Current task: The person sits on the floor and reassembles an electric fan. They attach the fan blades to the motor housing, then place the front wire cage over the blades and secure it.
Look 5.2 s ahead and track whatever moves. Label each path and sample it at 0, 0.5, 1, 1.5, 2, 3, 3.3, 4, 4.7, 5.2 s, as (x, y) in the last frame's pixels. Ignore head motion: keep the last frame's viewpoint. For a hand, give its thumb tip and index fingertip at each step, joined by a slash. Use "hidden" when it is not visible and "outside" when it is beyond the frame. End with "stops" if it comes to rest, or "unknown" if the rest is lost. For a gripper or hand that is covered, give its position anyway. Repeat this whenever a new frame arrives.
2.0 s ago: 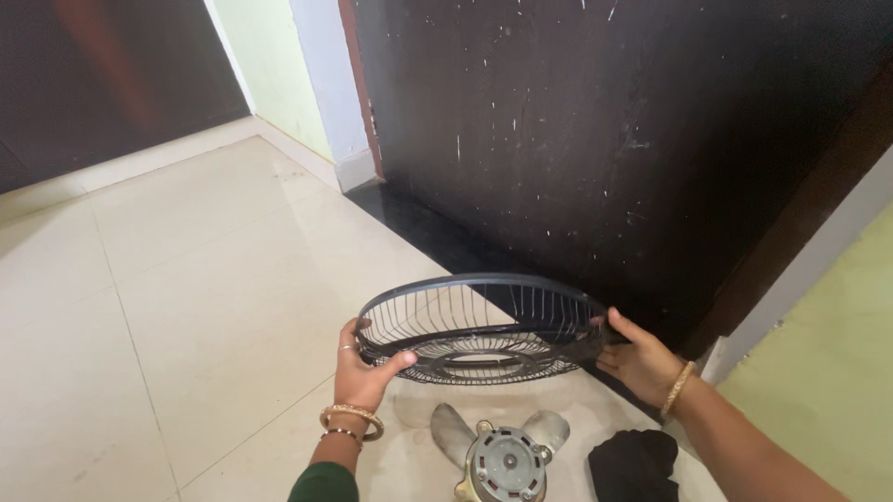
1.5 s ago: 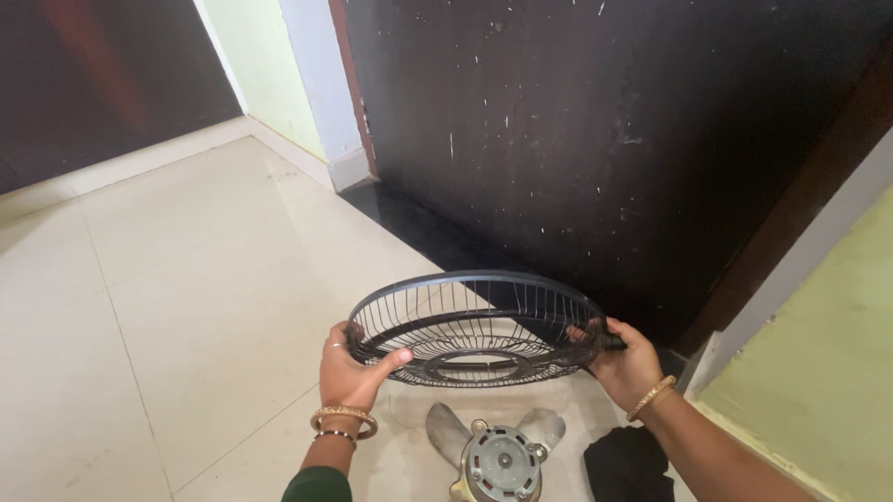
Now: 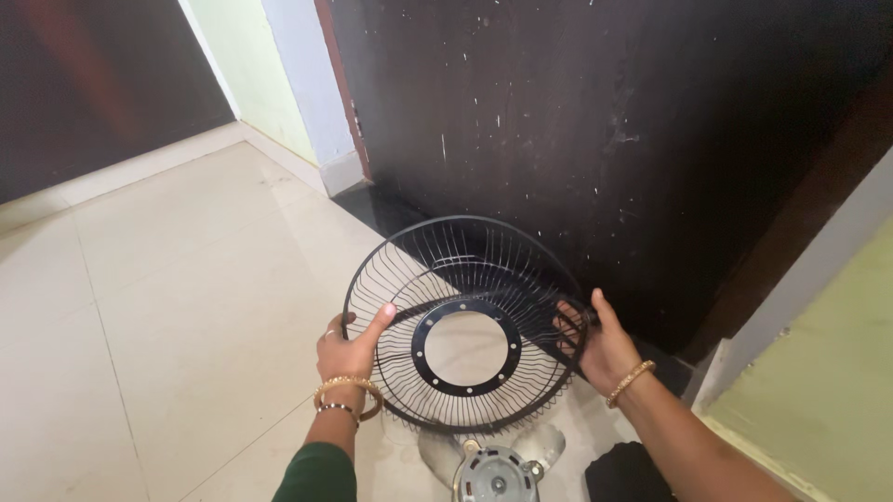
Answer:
black wire fan cage with bracket: (465, 329) (467, 325) (458, 339) (457, 378) (462, 324) stops
fan motor with metal blades: (495, 477) (495, 477) (495, 477) (495, 477) (495, 477) outside outside outside outside outside
left hand: (393, 309)/(352, 321) (397, 309)/(355, 316) (412, 365)/(340, 347) (425, 449)/(357, 413) (467, 475)/(410, 434) (471, 457)/(461, 495) (479, 468)/(481, 489) outside/(462, 474) outside/(474, 462) outside/(453, 440)
right hand: (598, 288)/(557, 305) (600, 290)/(563, 306) (587, 328)/(576, 344) (554, 426)/(572, 417) (534, 459)/(552, 433) (523, 470)/(546, 492) (522, 475)/(546, 493) (540, 447)/(540, 472) (555, 435)/(535, 499) (543, 436)/outside

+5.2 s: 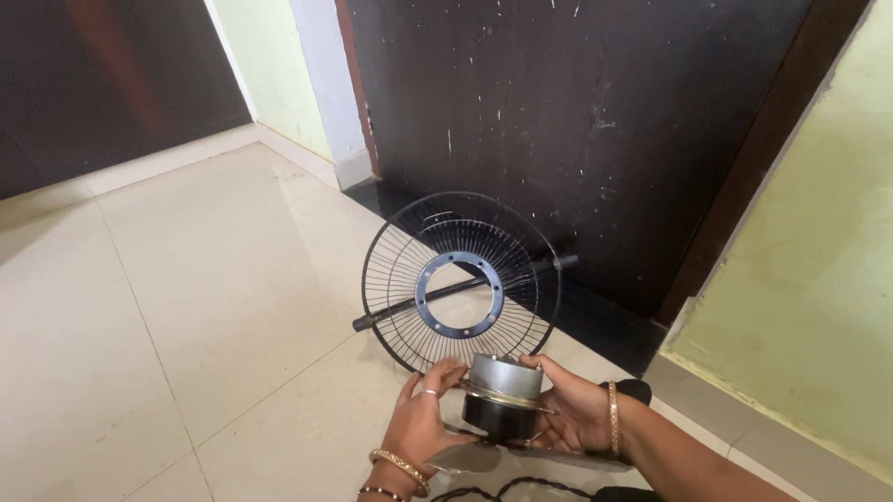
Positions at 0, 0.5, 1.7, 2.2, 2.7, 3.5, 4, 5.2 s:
fan motor with metal blades: (502, 402) (495, 360) (460, 286) (447, 267) (439, 259) stops
left hand: (480, 442)/(457, 359) (491, 423)/(461, 344) (457, 335)/(438, 314) (451, 314)/(433, 299) (449, 303)/(433, 298) (452, 303)/(439, 290) stops
right hand: (532, 357)/(508, 426) (533, 317)/(519, 403) (487, 345)/(491, 298) (480, 323)/(489, 294) (477, 313)/(491, 287) (476, 313)/(483, 283) (475, 307)/(483, 280) (471, 315)/(482, 278)

